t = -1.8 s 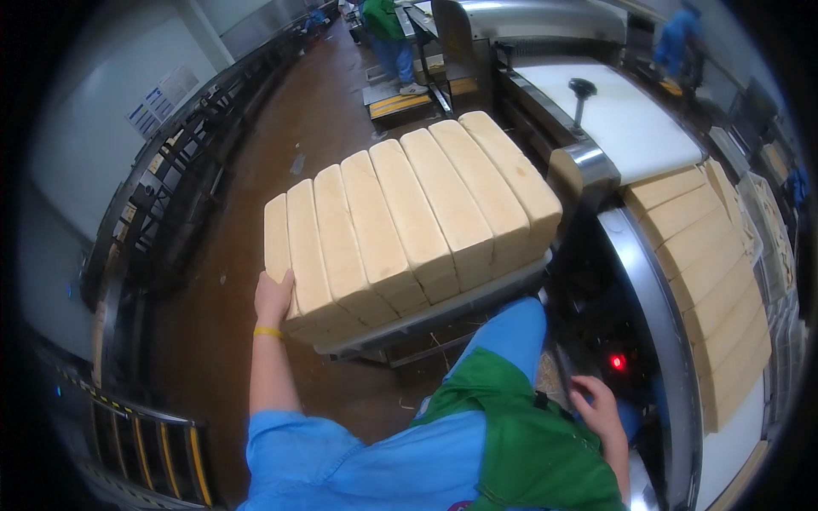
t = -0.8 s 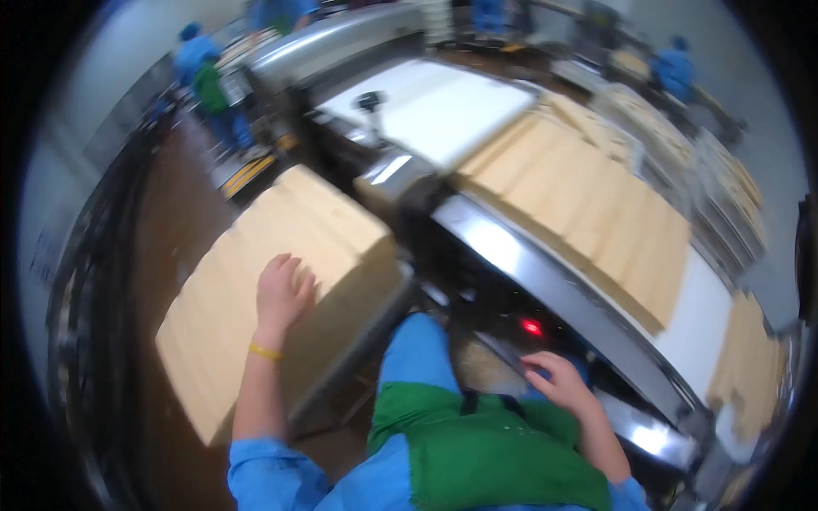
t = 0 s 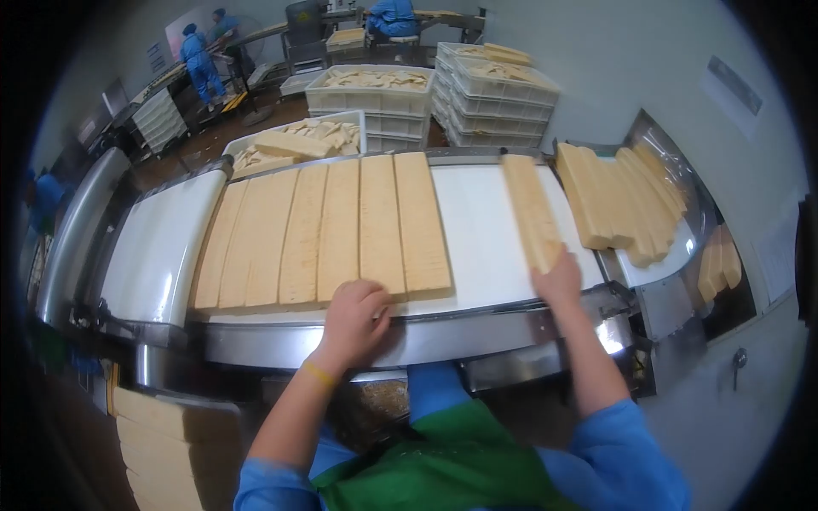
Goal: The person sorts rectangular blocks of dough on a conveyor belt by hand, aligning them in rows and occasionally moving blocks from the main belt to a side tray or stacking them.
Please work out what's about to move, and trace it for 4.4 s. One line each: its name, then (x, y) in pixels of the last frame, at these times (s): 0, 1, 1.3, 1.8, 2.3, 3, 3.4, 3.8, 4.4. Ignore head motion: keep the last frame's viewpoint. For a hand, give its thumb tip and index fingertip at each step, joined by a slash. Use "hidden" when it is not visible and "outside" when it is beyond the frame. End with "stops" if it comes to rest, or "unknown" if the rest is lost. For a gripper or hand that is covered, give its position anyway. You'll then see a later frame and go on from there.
dough block with cracked top: (530, 211) (445, 217) (435, 216) (371, 222) stops
pale dough block: (582, 198) (569, 207) (476, 205) (484, 204) stops
pale dough block: hidden (602, 203) (602, 203) (590, 204) (528, 210) (528, 210) (528, 210) (487, 222) (424, 194)
pale dough block: hidden hidden hidden (614, 213) (594, 214) (526, 218) (526, 218) (507, 215) (505, 207)
pale dough block: hidden hidden hidden hidden (623, 211) (599, 214) (555, 206) (537, 205) (535, 204)
pale dough block: hidden hidden hidden hidden hidden (619, 192) (619, 192) (619, 192) (594, 203)
left hand: (387, 311)/(387, 299) (437, 291)/(428, 239) (449, 290)/(440, 239) (466, 288)/(457, 240) (458, 289)/(448, 241) unknown
right hand: (536, 270)/(561, 248) (567, 256)/(583, 236) (466, 271)/(476, 242) (591, 248)/(609, 231) (608, 246)/(624, 234) (610, 251)/(620, 243) (564, 262)/(573, 225) (534, 288)/(541, 236) (610, 250)/(611, 245)

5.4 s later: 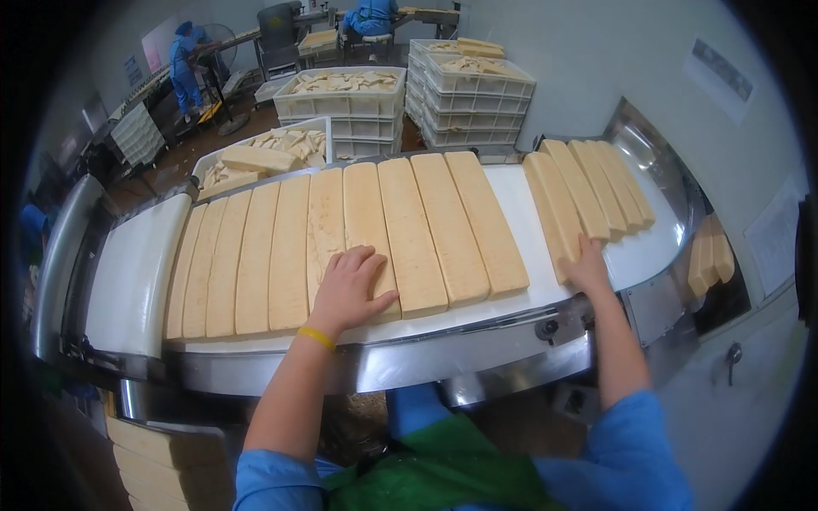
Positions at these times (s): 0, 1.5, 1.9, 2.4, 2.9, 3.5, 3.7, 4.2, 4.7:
pale dough block: (552, 217) (420, 227) stops
dough block with a fine crack: (575, 192) (391, 273) (390, 273) (374, 286) (364, 300) (350, 301) (349, 299) (336, 277) (325, 274)
pale dough block: (601, 188) (601, 188) (554, 214) (438, 254) (426, 267) (400, 275) (394, 273) (351, 252) (313, 275)
pale dough block: (620, 185) (620, 185) (620, 185) (620, 185) (554, 207) (409, 246) (399, 249) (354, 235) (371, 252)
pale dough block: (634, 183) (634, 183) (634, 183) (634, 183) (634, 183) (634, 183) (560, 192) (515, 210) (379, 251)
left hand: (394, 294)/(381, 259) (382, 263)/(355, 233) (362, 264)/(335, 240) (354, 258)/(328, 237) (338, 258)/(317, 237) (325, 257)/(305, 237) (321, 262)/(304, 241) (312, 264)/(299, 242) (282, 270)/(283, 256)
right hand: (560, 257)/(579, 239) (503, 263)/(511, 234) (561, 252)/(578, 228) (483, 264)/(480, 242) (556, 236)/(575, 217) (513, 231)/(523, 213) (569, 217)/(588, 206) (534, 242)/(545, 215) (482, 222)/(457, 216)

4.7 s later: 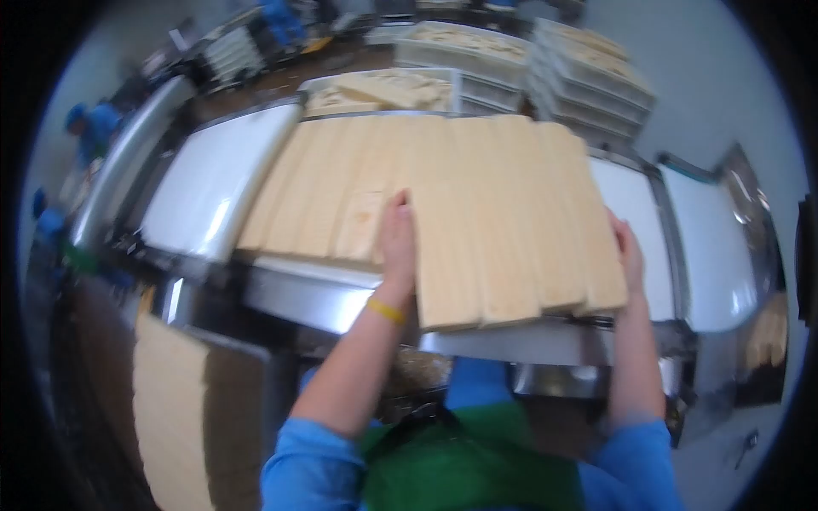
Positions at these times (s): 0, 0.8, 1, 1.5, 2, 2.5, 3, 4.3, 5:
dough block with a fine crack: (445, 224) (197, 439) (182, 483) (180, 479) (162, 461) (154, 446) (155, 439) stops
pale dough block: (495, 220) (201, 443) (171, 476) (170, 458) (153, 443) (149, 426) (152, 418) (146, 405) (146, 405)
pale dough block: (541, 215) (283, 383) (200, 434) (170, 422) (156, 410) (149, 396) (149, 391) (143, 377) (143, 377)
pale dough block: (585, 217) (345, 348) (221, 397) (172, 389) (161, 380) (149, 364) (147, 353) (159, 342) (159, 342)
left hand: (405, 206)/(407, 192) (185, 463)/(213, 419) (181, 508)/(184, 464) (164, 495)/(167, 470) (218, 487)/(177, 479) (198, 465)/(169, 461) (180, 459)/(164, 459) (172, 439)/(157, 431) (177, 397)/(160, 391)
right hand: (618, 219)/(594, 206) (379, 447)/(334, 349) (227, 463)/(204, 366) (171, 371)/(184, 377) (223, 432)/(178, 384) (202, 403)/(164, 363) (173, 389)/(175, 343) (423, 424)/(434, 410) (431, 427)/(435, 424)

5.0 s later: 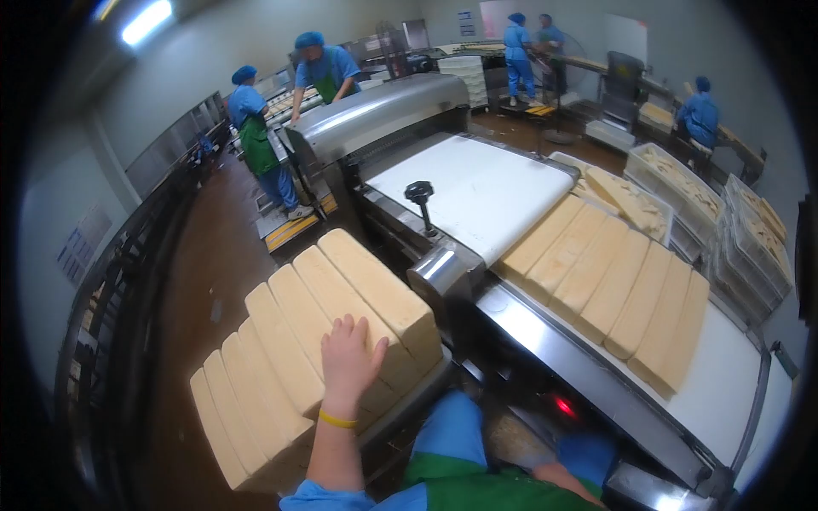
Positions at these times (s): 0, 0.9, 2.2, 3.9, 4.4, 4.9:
left hand: (383, 342)/(364, 324) (380, 329)/(360, 310) (363, 321)/(347, 304) unknown
right hand: (532, 480)/(531, 481) (529, 480)/(527, 478) (667, 322)/(675, 314) unknown

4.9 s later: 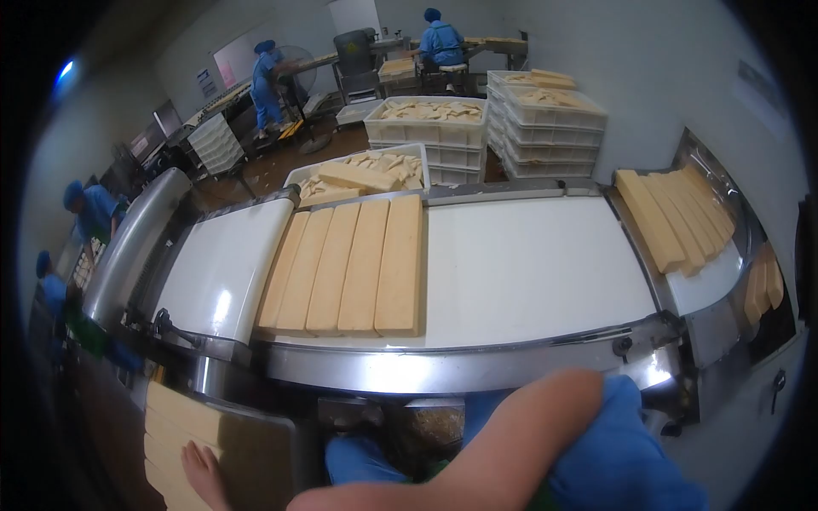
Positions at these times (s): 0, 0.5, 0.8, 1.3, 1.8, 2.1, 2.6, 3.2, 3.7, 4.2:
dough block with a fine crack: hidden (184, 497) (184, 497) (184, 497) (184, 497) (176, 500) (183, 508) (175, 443) (403, 273) (368, 266)
left hand: (204, 450)/(190, 443) (206, 448)/(192, 444) (206, 448)/(192, 444) (206, 448)/(189, 445) (207, 449)/(192, 447) (196, 482)/(182, 483) (196, 509)/(183, 510) (281, 496)/(231, 429) (328, 462)/(323, 444) (347, 454)/(345, 440)
right hand: outside outside outside (427, 391)/(410, 380) (433, 387)/(417, 363) (434, 381)/(419, 358) (433, 384)/(422, 360) (300, 505)/(282, 408) (410, 322)/(420, 282) (528, 239)/(540, 221)

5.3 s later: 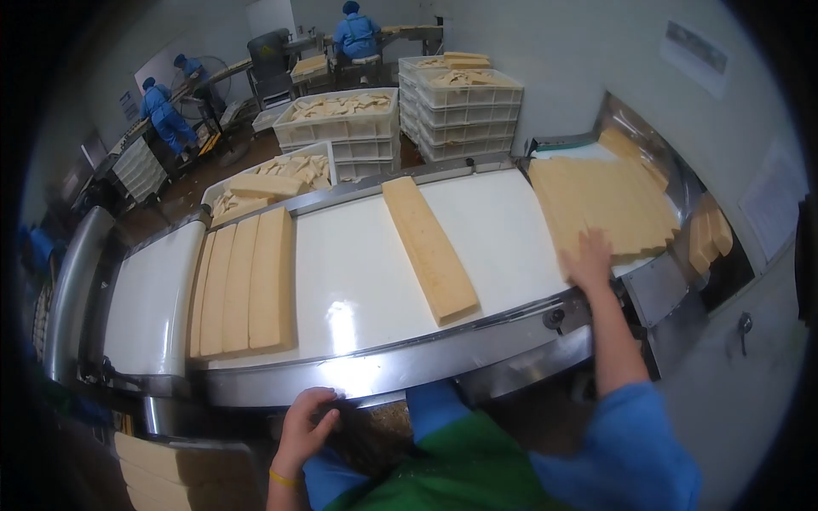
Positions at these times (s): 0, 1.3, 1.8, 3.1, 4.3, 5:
pale dough block: (429, 249) (355, 266) (267, 275) stops
pale dough block: (560, 217) (392, 258) (300, 270) stops
pale dough block: (588, 211) (432, 244) (338, 264) (329, 262) hidden hidden
pale dough block: hidden (564, 218) (564, 218) (399, 255) (385, 245) (361, 251)
pale dough block: hidden (591, 213) (591, 213) (472, 226) (427, 241) (400, 248)
pale dough block: hidden hidden hidden (582, 218) (582, 218) (437, 240)
pale dough block: hidden hidden hidden (606, 215) (606, 215) (470, 232)
pale dough block: hidden hidden hidden (626, 213) (599, 214) (502, 225)
left hand: (336, 414)/(333, 398) (369, 345)/(360, 315) (305, 344)/(292, 302) (392, 338)/(385, 302) (432, 317)/(420, 280) (406, 325)/(393, 288)
right hand: (563, 256)/(581, 236) (435, 271)/(437, 238) (371, 291)/(374, 266) (547, 256)/(544, 245) (605, 240)/(613, 237) (510, 261)/(515, 230)

